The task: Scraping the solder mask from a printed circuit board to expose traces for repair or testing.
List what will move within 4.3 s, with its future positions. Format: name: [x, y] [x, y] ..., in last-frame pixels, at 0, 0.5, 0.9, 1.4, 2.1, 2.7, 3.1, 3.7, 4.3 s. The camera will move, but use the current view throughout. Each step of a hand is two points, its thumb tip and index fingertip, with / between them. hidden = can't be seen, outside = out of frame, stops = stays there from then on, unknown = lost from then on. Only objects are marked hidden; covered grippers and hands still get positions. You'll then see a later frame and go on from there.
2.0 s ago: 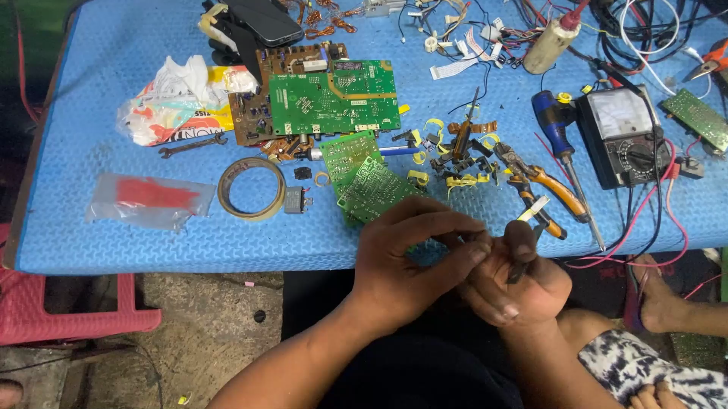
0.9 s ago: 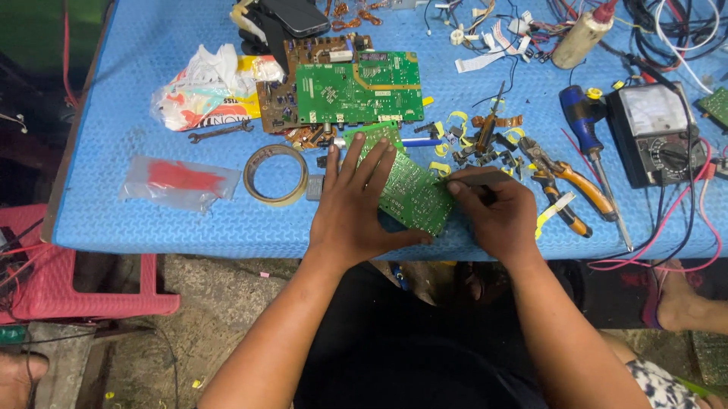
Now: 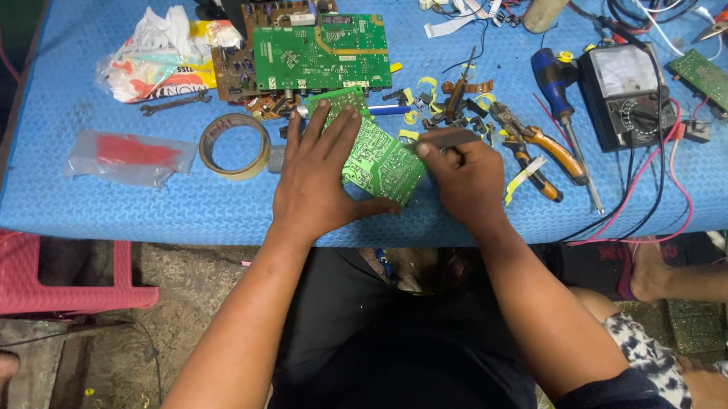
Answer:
green and yellow circuit board: [379, 161] [370, 161] [372, 162] [370, 165] [348, 154] [346, 129] [349, 137] [365, 161] [386, 156]
flat gray metal scraper blade: [447, 140] [436, 155] [425, 163] [458, 150] [433, 181] [414, 174] [435, 167] [461, 153] [458, 149]
left hand: [399, 210]/[362, 117] [401, 208]/[362, 115] [398, 208]/[362, 115] [393, 210]/[351, 116] [387, 208]/[351, 116] [382, 197]/[353, 114] [384, 204]/[351, 117] [391, 211]/[362, 120] [396, 214]/[365, 117]
right hand: [426, 147]/[428, 142] [408, 162]/[415, 155] [402, 165]/[416, 178] [437, 154]/[434, 144] [410, 176]/[407, 175] [396, 191]/[390, 182] [414, 166]/[411, 157] [433, 163]/[435, 151] [432, 158]/[431, 152]

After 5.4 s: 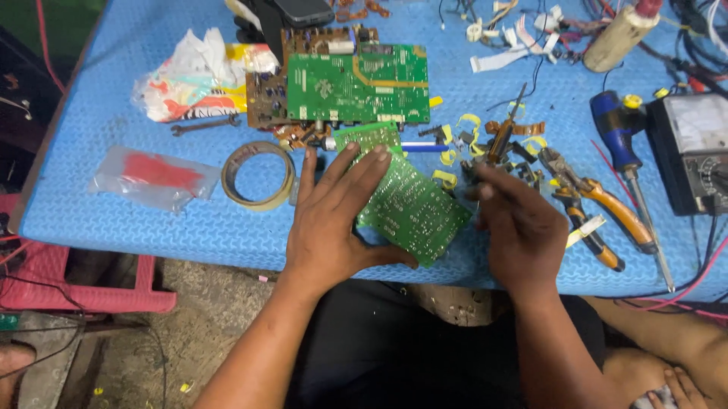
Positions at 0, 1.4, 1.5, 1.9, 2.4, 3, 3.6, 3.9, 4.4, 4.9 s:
green and yellow circuit board: [412, 210] [447, 170] [438, 170] [401, 202] [413, 175] [391, 171] [429, 189] [435, 195] stops
flat gray metal scraper blade: [506, 195] [531, 197] [524, 202] [497, 200] [499, 188] [513, 179] [502, 195] [508, 195] stops
left hand: [418, 266]/[388, 161] [425, 188]/[370, 115] [423, 181]/[382, 128] [392, 162]/[383, 135] [374, 137]/[389, 101] [364, 170]/[355, 126] [390, 195]/[382, 156] [448, 212]/[402, 138] [460, 196]/[408, 149] [455, 203]/[407, 145]
right hand: [487, 190]/[483, 170] [497, 199]/[513, 167] [491, 198]/[510, 168] [463, 266]/[490, 159] [470, 211]/[501, 147] [482, 193]/[515, 143] [477, 196]/[491, 166] [482, 192]/[497, 172] stops

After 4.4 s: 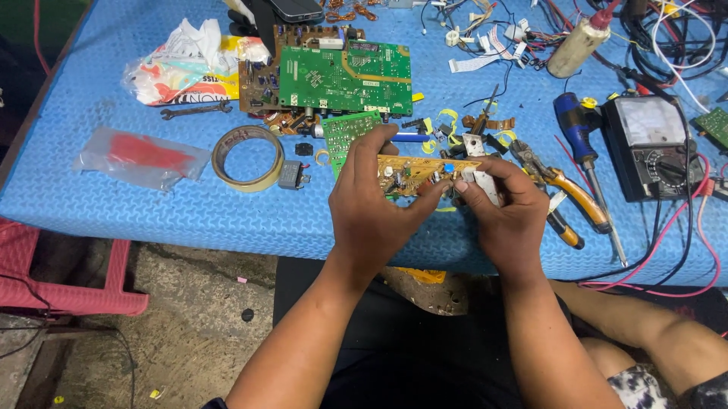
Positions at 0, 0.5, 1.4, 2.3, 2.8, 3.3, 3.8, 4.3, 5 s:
green and yellow circuit board: [421, 177] [419, 177] [415, 176] [423, 178] [439, 175] [441, 175] [443, 176] [444, 173] [448, 172]
flat gray metal scraper blade: [487, 186] [486, 187] [482, 189] [487, 185] [510, 177] [507, 173] [508, 173] [507, 174] [513, 171]
left hand: [441, 177]/[394, 131] [436, 183]/[394, 130] [439, 186]/[390, 124] [431, 175]/[398, 130] [398, 185]/[392, 136] [412, 190]/[396, 139] [422, 209]/[395, 132] [423, 207]/[394, 137] [430, 207]/[406, 134]
right hand: [460, 183]/[476, 163] [462, 183]/[478, 164] [457, 187]/[467, 166] [467, 181]/[479, 158] [491, 167]/[498, 147] [493, 169]/[501, 147] [497, 168]/[505, 149] [493, 169]/[500, 148] [499, 165]/[505, 145]

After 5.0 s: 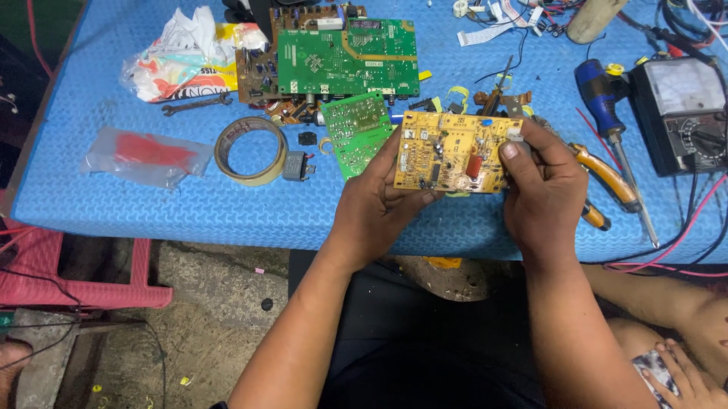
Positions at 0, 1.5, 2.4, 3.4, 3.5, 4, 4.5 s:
green and yellow circuit board: [456, 152] [448, 161] [428, 191] stops
flat gray metal scraper blade: [527, 148] [519, 158] [522, 156] [465, 211] [468, 212] [449, 208] [470, 183]
left hand: [437, 191]/[408, 114] [424, 167]/[387, 143] [426, 258]/[427, 198] [435, 258]/[401, 161] stops
right hand: [511, 142]/[518, 120] [502, 157]/[514, 132] [504, 153]/[514, 120] [439, 208]/[433, 192] [445, 199]/[440, 188] [434, 212]/[430, 199] [454, 186]/[452, 176]

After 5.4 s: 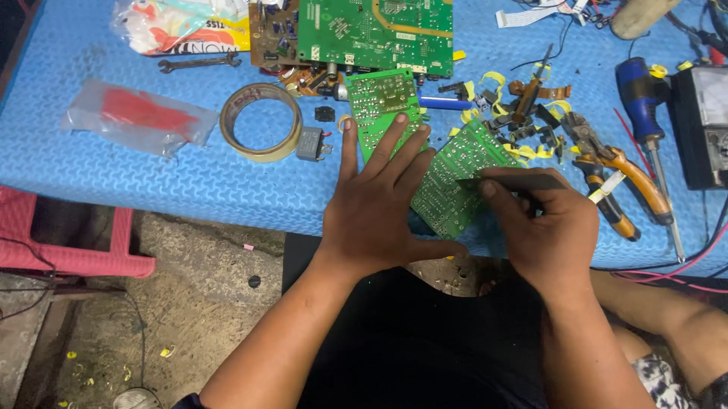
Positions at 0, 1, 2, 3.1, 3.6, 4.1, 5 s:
green and yellow circuit board: [461, 178] [464, 179] [463, 181] [466, 182] [463, 182] [458, 158] [465, 160]
flat gray metal scraper blade: [512, 182] [500, 229] [494, 220] [496, 231] [562, 168] [565, 171] [562, 188]
left hand: [465, 255]/[434, 152] [464, 251]/[432, 155] [468, 252]/[433, 154] [467, 253]/[435, 157] [450, 252]/[449, 148] [419, 201]/[431, 113] [462, 158]/[441, 103]
right hand: [489, 184]/[487, 175] [475, 218]/[470, 209] [473, 205]/[465, 198] [471, 221]/[462, 230] [527, 157]/[527, 133] [532, 164]/[525, 143] [515, 170]/[532, 151]

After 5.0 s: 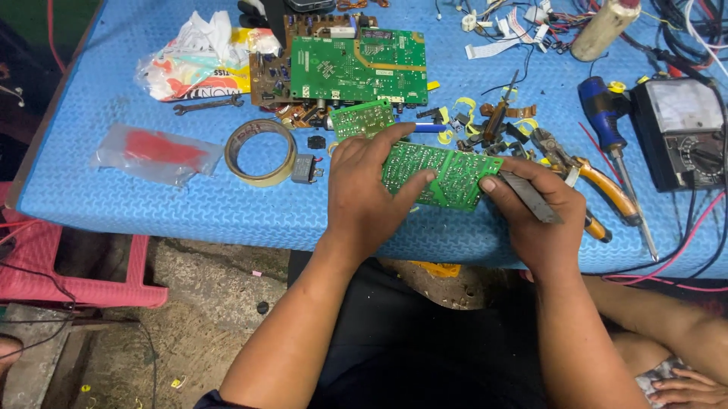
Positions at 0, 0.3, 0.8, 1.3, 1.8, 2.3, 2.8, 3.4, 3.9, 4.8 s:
flat gray metal scraper blade: [528, 197] [529, 197] [531, 194] [555, 174] [474, 174] [456, 194] [465, 174] [469, 168] [486, 159] [467, 190]
left hand: [432, 174]/[410, 128] [430, 172]/[415, 141] [438, 162]/[424, 145] [399, 159]/[410, 136] [419, 205]/[412, 115] [412, 192]/[410, 111] stops
right hand: [486, 183]/[499, 164] [485, 180]/[499, 165] [490, 176]/[504, 162] [535, 158]/[544, 133] [440, 168]/[446, 150] [433, 177]/[425, 175] [446, 156]/[437, 148] [447, 151]/[443, 142] [456, 148]/[452, 138] [445, 174]/[435, 171]

